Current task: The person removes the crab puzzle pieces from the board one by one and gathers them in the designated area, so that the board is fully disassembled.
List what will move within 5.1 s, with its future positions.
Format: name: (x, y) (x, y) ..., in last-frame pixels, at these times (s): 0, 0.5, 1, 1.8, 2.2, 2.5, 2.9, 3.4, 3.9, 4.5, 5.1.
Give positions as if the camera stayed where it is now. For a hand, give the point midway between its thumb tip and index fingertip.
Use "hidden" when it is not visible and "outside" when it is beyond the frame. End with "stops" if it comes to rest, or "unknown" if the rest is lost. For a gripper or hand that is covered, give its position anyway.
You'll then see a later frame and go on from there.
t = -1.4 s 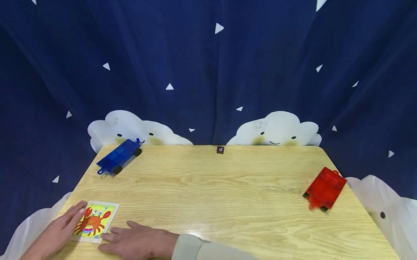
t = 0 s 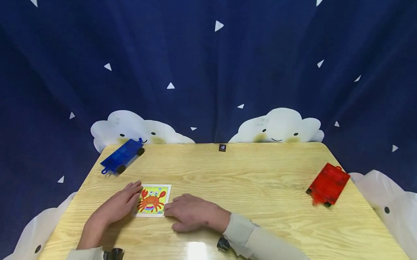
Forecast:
white crab puzzle board: (152, 201) (185, 183) (191, 178) stops
yellow puzzle piece with open red claw: (145, 192) (176, 176) (183, 171) stops
yellow puzzle piece with crab eyes: (154, 191) (185, 175) (191, 171) stops
yellow puzzle piece with closed red claw: (163, 193) (193, 176) (200, 172) stops
puzzle piece with orange crab legs: (143, 201) (176, 183) (183, 178) stops
left hand: (145, 191) (173, 177) (180, 173) (181, 172) (195, 183) stops
right hand: (172, 222) (204, 200) (210, 195) (210, 192) (206, 169) (199, 161) (190, 163) (187, 164) stops

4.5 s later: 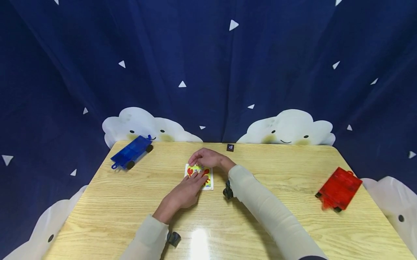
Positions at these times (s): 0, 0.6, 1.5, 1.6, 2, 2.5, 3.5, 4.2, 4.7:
yellow puzzle piece with open red claw: (190, 170) (190, 170) (190, 170) (190, 168) (190, 169) (191, 168) (223, 167) stops
right hand: (195, 163) (194, 163) (194, 162) (193, 162) (193, 164) (193, 161) (225, 160) stops

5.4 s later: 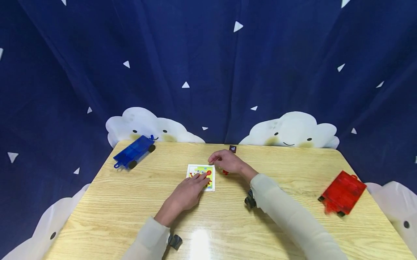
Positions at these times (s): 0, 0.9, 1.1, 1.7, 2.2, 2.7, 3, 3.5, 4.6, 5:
yellow puzzle piece with crab eyes: (201, 170) (201, 170) (201, 170) (202, 169) (200, 169) (200, 169) (200, 170) (204, 168) (238, 169) (244, 170)
right hand: (213, 162) (206, 165) (207, 164) (207, 164) (204, 163) (202, 164) (203, 165) (207, 163) (241, 163) (246, 165)

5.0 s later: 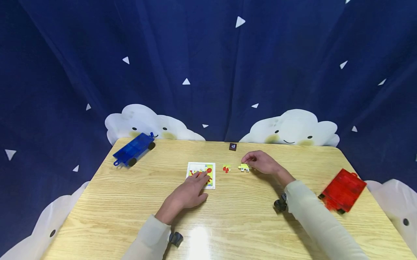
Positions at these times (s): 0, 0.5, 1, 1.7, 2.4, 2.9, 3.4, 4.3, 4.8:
right hand: (246, 162) (247, 163) (247, 163) (247, 163) (238, 160) (220, 160) (212, 166) (211, 168) (210, 162)

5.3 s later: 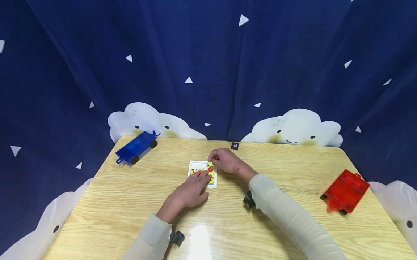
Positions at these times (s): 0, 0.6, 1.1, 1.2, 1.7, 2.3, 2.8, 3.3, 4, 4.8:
yellow puzzle piece with closed red claw: (210, 166) (227, 164) (251, 168) (255, 169) (266, 170) stops
right hand: (213, 161) (230, 158) (254, 162) (257, 163) (266, 165) (267, 165) (259, 163) (234, 161) (202, 164) (201, 167)

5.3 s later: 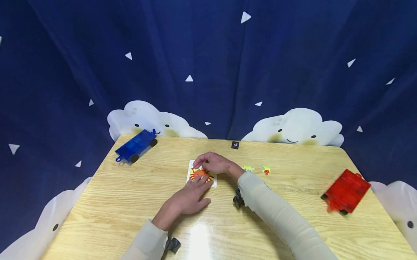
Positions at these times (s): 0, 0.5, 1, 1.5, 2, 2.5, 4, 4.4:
puzzle piece with orange crab legs: (195, 173) (196, 172) (196, 173) (196, 172) (201, 168) (217, 170) (230, 178) (229, 179)
right hand: (200, 166) (200, 166) (196, 167) (197, 167) (203, 162) (218, 164) (231, 173) (231, 174)

